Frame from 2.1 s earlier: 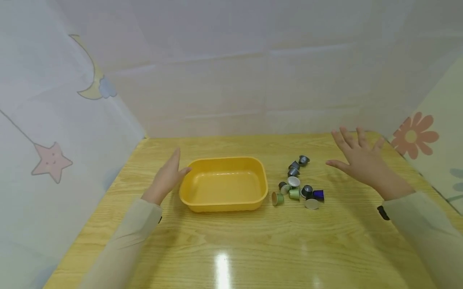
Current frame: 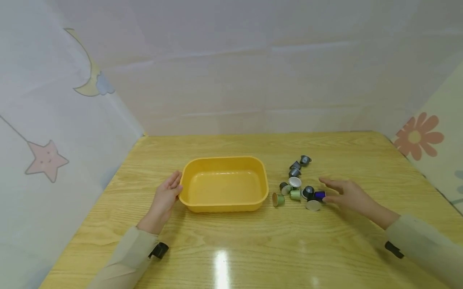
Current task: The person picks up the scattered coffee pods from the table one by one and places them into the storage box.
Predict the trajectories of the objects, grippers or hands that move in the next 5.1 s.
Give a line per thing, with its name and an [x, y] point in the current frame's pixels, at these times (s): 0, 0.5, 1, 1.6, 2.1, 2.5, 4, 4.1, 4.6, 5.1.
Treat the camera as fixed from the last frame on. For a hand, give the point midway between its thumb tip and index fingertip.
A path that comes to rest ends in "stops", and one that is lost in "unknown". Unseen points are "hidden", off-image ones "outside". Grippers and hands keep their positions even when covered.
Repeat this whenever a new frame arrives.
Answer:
shiny blue coffee pod: [320, 196] [320, 196] [321, 194] [323, 176] [313, 173] [302, 168] [258, 168] [254, 170] [243, 174] [237, 180]
right hand: [326, 190] [323, 194] [325, 193] [328, 174] [316, 173] [305, 168] [263, 167] [260, 169] [248, 175] [242, 179]

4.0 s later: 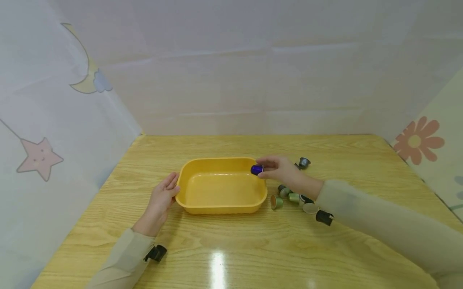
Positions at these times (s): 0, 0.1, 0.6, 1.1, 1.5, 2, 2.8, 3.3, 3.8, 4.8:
shiny blue coffee pod: [257, 169] [253, 172] [241, 175] [235, 181] [236, 198] stops
right hand: [262, 169] [259, 171] [246, 176] [240, 180] [251, 175] [284, 166] [312, 171] [314, 182] [311, 190] [311, 188]

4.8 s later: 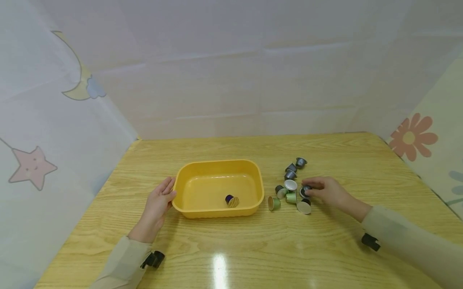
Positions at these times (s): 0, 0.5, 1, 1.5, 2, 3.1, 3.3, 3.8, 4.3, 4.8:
dark gray-blue coffee pod: [306, 191] [306, 187] [302, 180] [291, 174] [282, 172] [259, 167] [254, 167] [246, 172] [241, 174] [241, 175]
right hand: [308, 188] [308, 183] [304, 176] [295, 171] [285, 167] [264, 162] [260, 162] [250, 167] [245, 169] [245, 169]

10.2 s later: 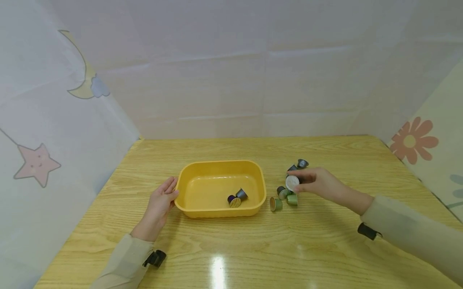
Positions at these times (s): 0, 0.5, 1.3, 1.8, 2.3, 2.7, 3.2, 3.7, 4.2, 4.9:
black coffee pod with silver lid: [294, 182] [283, 178] [263, 175] [248, 172] [234, 174] [225, 177] [218, 185] [215, 190] [208, 205] [208, 205]
right hand: [294, 182] [285, 178] [264, 177] [250, 173] [236, 176] [226, 180] [218, 187] [215, 194] [230, 187] [266, 179]

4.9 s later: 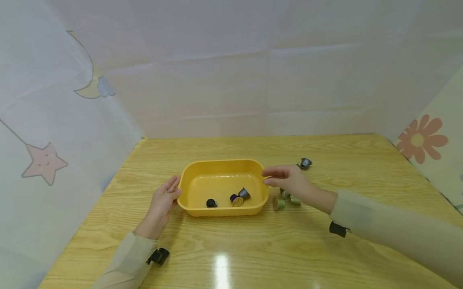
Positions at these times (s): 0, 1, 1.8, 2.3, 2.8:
right hand: [269, 178] [303, 172] [314, 164] stops

